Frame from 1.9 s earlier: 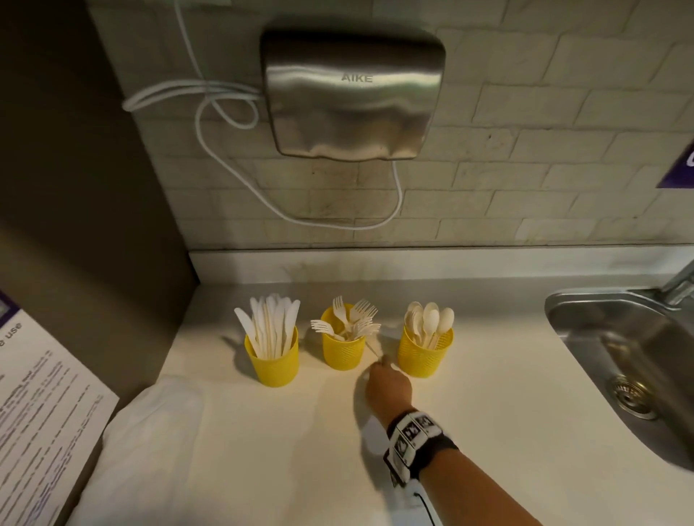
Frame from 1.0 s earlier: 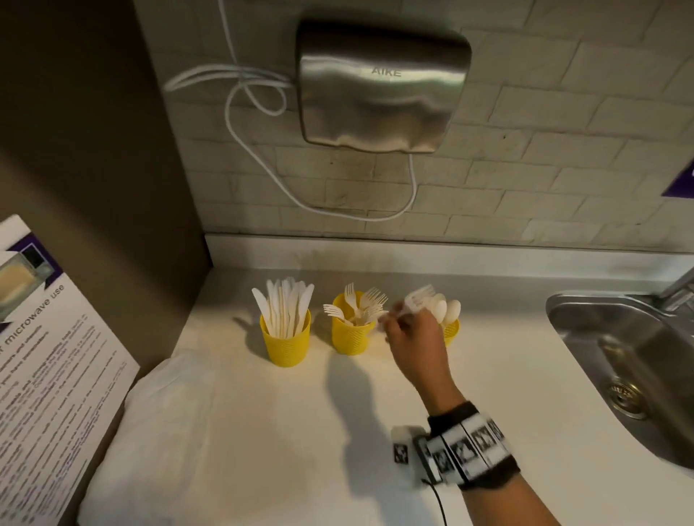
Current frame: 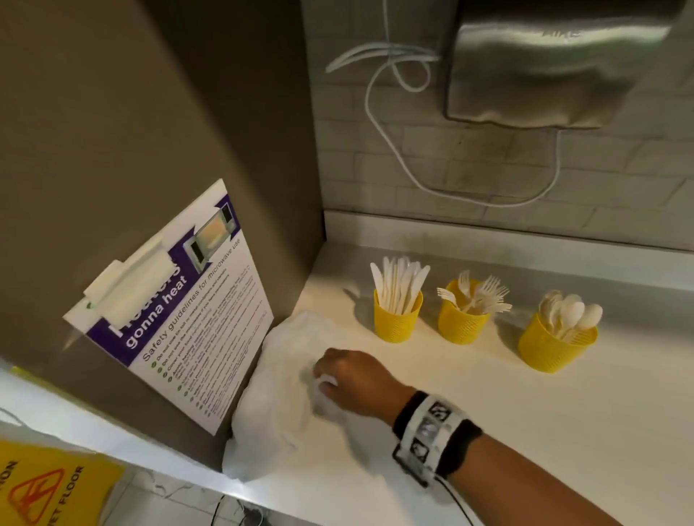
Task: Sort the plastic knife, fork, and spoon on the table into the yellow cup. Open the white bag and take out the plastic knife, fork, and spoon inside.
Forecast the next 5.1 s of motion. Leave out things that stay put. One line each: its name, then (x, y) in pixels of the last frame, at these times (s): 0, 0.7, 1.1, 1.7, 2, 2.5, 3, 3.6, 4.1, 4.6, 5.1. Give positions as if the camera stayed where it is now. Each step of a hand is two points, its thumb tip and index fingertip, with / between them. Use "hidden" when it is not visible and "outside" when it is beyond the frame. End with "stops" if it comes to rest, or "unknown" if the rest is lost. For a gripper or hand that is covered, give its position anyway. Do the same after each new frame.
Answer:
white plastic bag: hidden hidden hidden hidden (453, 418) (457, 429) (463, 420) (471, 408) (495, 434) (468, 417) (437, 426)

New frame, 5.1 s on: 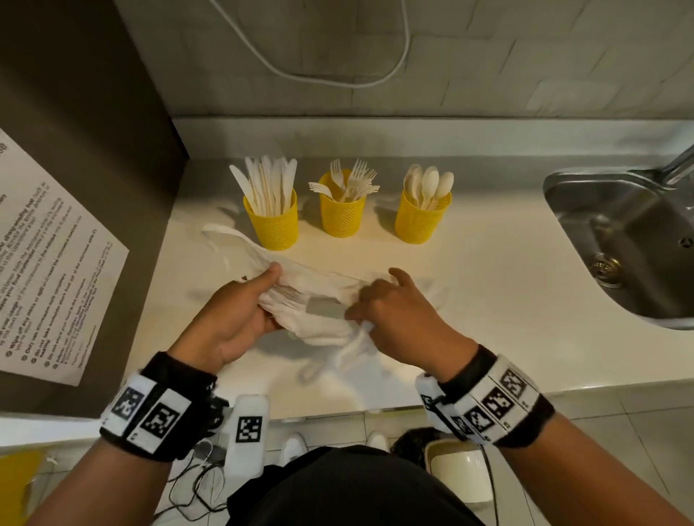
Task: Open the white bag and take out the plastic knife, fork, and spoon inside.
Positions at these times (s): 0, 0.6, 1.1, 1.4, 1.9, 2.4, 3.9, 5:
white plastic bag: (314, 306) (344, 309) (328, 313) (344, 324) (339, 311) (346, 339) (339, 302) (349, 310)
bunch of plastic knives: hidden hidden hidden (350, 305) (350, 305) (350, 305) (338, 298) (359, 245)
left hand: (279, 266)/(298, 270) (295, 302)/(301, 301) (255, 287)/(277, 285) (299, 323)/(303, 325) (259, 293)/(255, 286) (325, 355)/(319, 344) (323, 314)/(325, 278) (357, 266)/(346, 258)
right hand: (374, 322)/(348, 311) (413, 274)/(421, 253) (400, 286)/(392, 275) (396, 271)/(380, 281) (416, 276)/(420, 260) (387, 341)/(387, 338) (367, 302)/(354, 278) (363, 263)/(367, 220)

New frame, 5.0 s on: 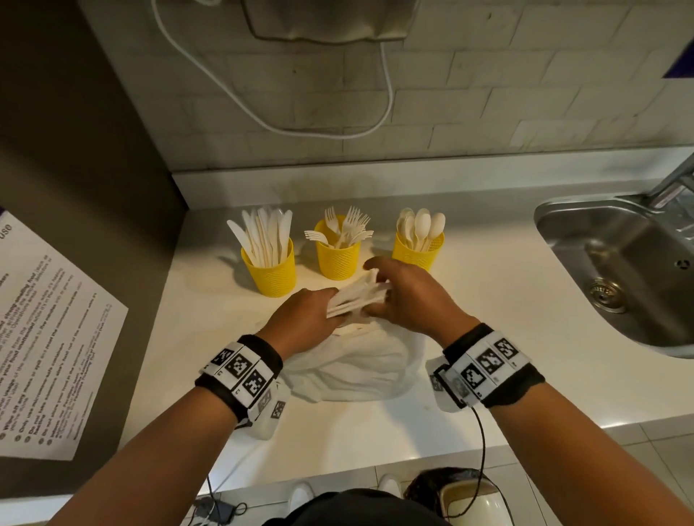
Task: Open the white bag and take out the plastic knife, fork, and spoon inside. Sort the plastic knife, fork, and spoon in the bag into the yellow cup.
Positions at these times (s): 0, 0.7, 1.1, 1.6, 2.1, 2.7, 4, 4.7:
bunch of plastic knives: (356, 296) (304, 270) (311, 286) (327, 314) (330, 315) (330, 328) (322, 325) (310, 322)
left hand: (355, 315)/(344, 305) (326, 274)/(308, 289) (342, 284)/(337, 287) (366, 299)/(358, 302) (363, 309)/(362, 288) (346, 309)/(358, 312) (330, 299)/(348, 311) (320, 299)/(328, 297)
right hand: (360, 313)/(362, 269) (386, 306)/(390, 306) (373, 271)/(376, 251) (342, 249)/(341, 218) (339, 289)/(342, 302) (351, 264)/(355, 274) (339, 288)/(345, 297) (362, 257)/(358, 270)

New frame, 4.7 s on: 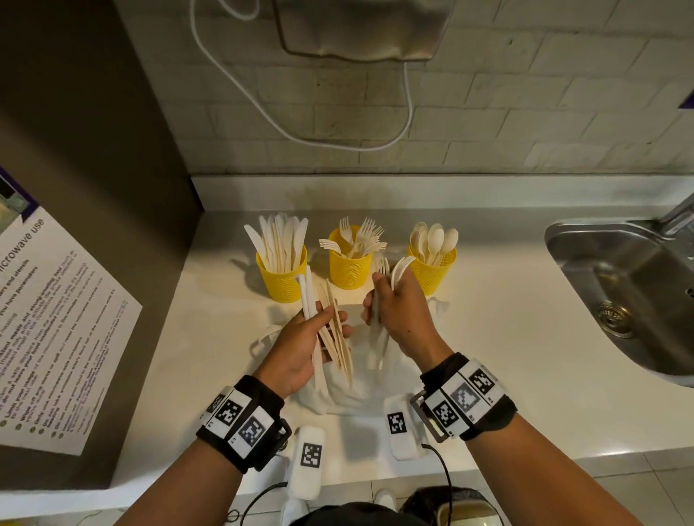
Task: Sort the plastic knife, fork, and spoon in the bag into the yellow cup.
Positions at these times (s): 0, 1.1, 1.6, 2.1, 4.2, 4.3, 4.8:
bunch of plastic knives: (323, 331) (323, 328) (328, 320) (337, 326) hidden hidden hidden
bunch of plastic forks: (386, 306) (353, 311) (391, 306) (379, 300) hidden hidden hidden
left hand: (332, 308)/(341, 307) (340, 306)/(355, 302) (334, 294)/(343, 291) (348, 303)/(352, 293) unknown
right hand: (377, 269)/(372, 281) (342, 314)/(347, 317) (370, 266)/(373, 289) (352, 282)/(354, 289) unknown

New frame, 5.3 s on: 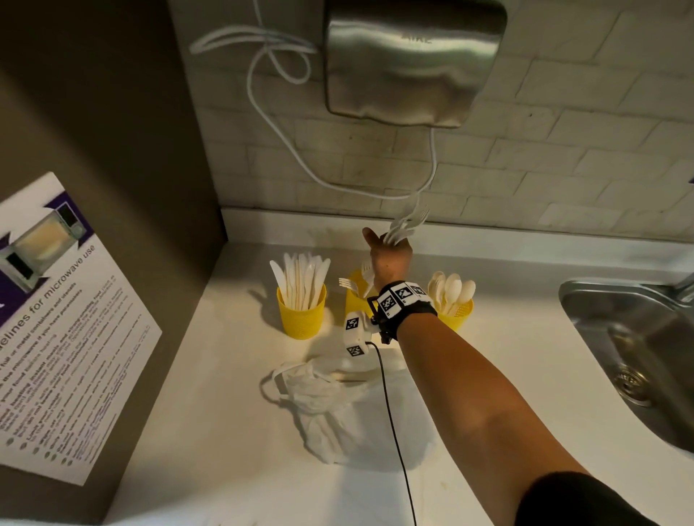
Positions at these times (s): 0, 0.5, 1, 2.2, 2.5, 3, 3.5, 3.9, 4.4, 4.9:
bunch of plastic knives: hidden hidden (210, 484) (307, 355) (303, 362) (311, 360) (313, 361) (286, 353) (299, 350) (312, 354)
bunch of plastic forks: hidden hidden (356, 278) (370, 283) stops
cream plastic knife: hidden hidden hidden (327, 354) (339, 355) (353, 351) (368, 343) (399, 315) (393, 374) (379, 406)

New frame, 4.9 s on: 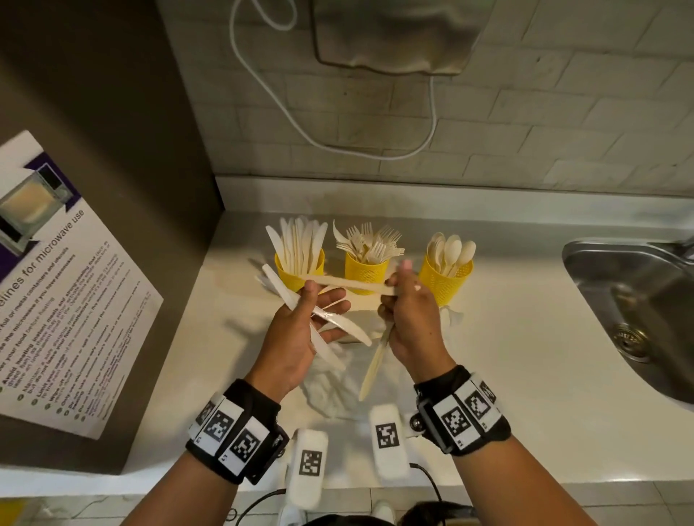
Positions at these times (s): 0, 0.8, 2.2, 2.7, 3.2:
bunch of plastic knives: (309, 314) (312, 295) (345, 302) (322, 318) hidden
left hand: (311, 282)/(332, 278) (303, 266)/(329, 258) (359, 313)/(358, 303) (335, 326)/(321, 329) unknown
right hand: (402, 259)/(388, 284) (342, 282)/(333, 287) (350, 256)/(337, 270) (319, 309)/(319, 307) unknown

